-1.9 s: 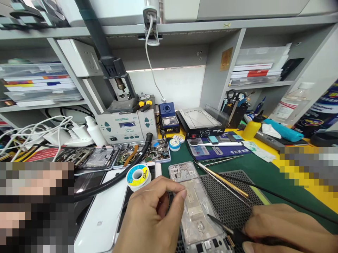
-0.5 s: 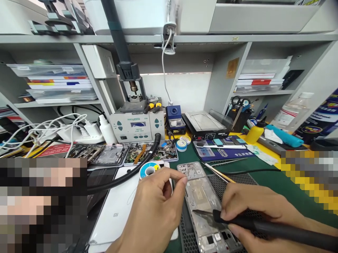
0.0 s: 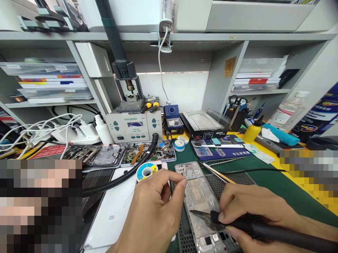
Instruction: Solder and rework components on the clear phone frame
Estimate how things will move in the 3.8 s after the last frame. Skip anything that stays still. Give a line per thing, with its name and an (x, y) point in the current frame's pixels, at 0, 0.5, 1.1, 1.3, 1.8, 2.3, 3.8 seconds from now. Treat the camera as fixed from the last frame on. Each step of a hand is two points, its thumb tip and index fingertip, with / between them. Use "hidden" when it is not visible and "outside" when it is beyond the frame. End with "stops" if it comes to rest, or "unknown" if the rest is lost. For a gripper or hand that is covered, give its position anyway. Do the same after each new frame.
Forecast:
black soldering iron: (251, 226) (250, 229) (252, 228) (251, 228) (251, 230) (250, 229) (266, 218)
thin piece of solder wire: (185, 188) (186, 188) (186, 188) (186, 188) (187, 183) stops
right hand: (232, 222)/(225, 227) (230, 226)/(224, 232) (232, 224)/(224, 230) (232, 224)/(224, 229) (233, 224)/(225, 232) (230, 221)/(223, 229) (248, 208)/(248, 217)

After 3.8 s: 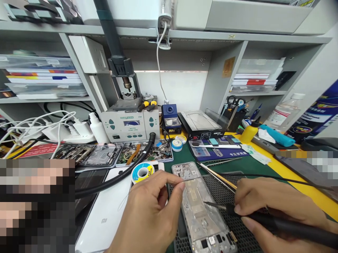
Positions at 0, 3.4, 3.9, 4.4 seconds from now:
black soldering iron: (264, 220) hidden (255, 222) (249, 175)
thin piece of solder wire: (184, 182) (173, 193) (173, 190) (172, 187)
left hand: (182, 182)/(185, 192) (188, 193)/(195, 202) (188, 190)/(193, 202) (187, 187)/(193, 198)

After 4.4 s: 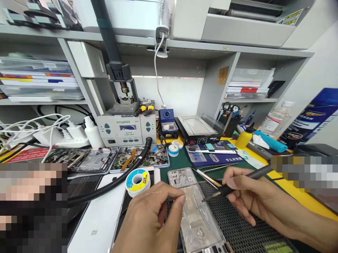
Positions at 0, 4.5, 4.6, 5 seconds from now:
black soldering iron: (243, 181) (247, 166) (249, 163) (253, 161)
thin piece of solder wire: (167, 195) hidden hidden (172, 183)
right hand: (224, 177)/(228, 187) (223, 172)/(231, 181) (223, 170)/(232, 179) (224, 164)/(239, 179)

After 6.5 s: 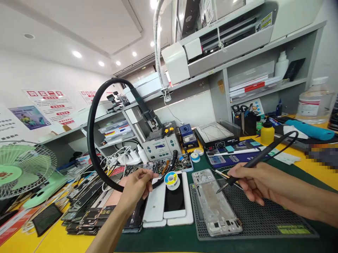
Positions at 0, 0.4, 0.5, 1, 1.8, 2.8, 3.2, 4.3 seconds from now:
black soldering iron: (248, 166) (249, 165) (250, 165) (248, 166) (247, 166) (215, 154) (204, 149) (197, 155)
thin piece of solder wire: (153, 175) (166, 167) (168, 165) hidden hidden hidden hidden hidden
slim gold-handled tool: (232, 181) (232, 181) (232, 181) (232, 181) (232, 181) (232, 181) (232, 181) (265, 134)
left hand: (156, 171)/(156, 173) (168, 163)/(166, 162) (169, 163)/(168, 162) (166, 161)/(163, 166) (175, 163)/(173, 168) (218, 158)/(220, 164) (209, 151)/(205, 160) (205, 155)/(203, 161)
right hand: (226, 170)/(237, 181) (225, 171)/(239, 182) (225, 171)/(238, 181) (224, 172)/(233, 179) (223, 172)/(238, 181) (209, 174)/(215, 173) (222, 170)/(231, 174) (263, 167)/(258, 166)

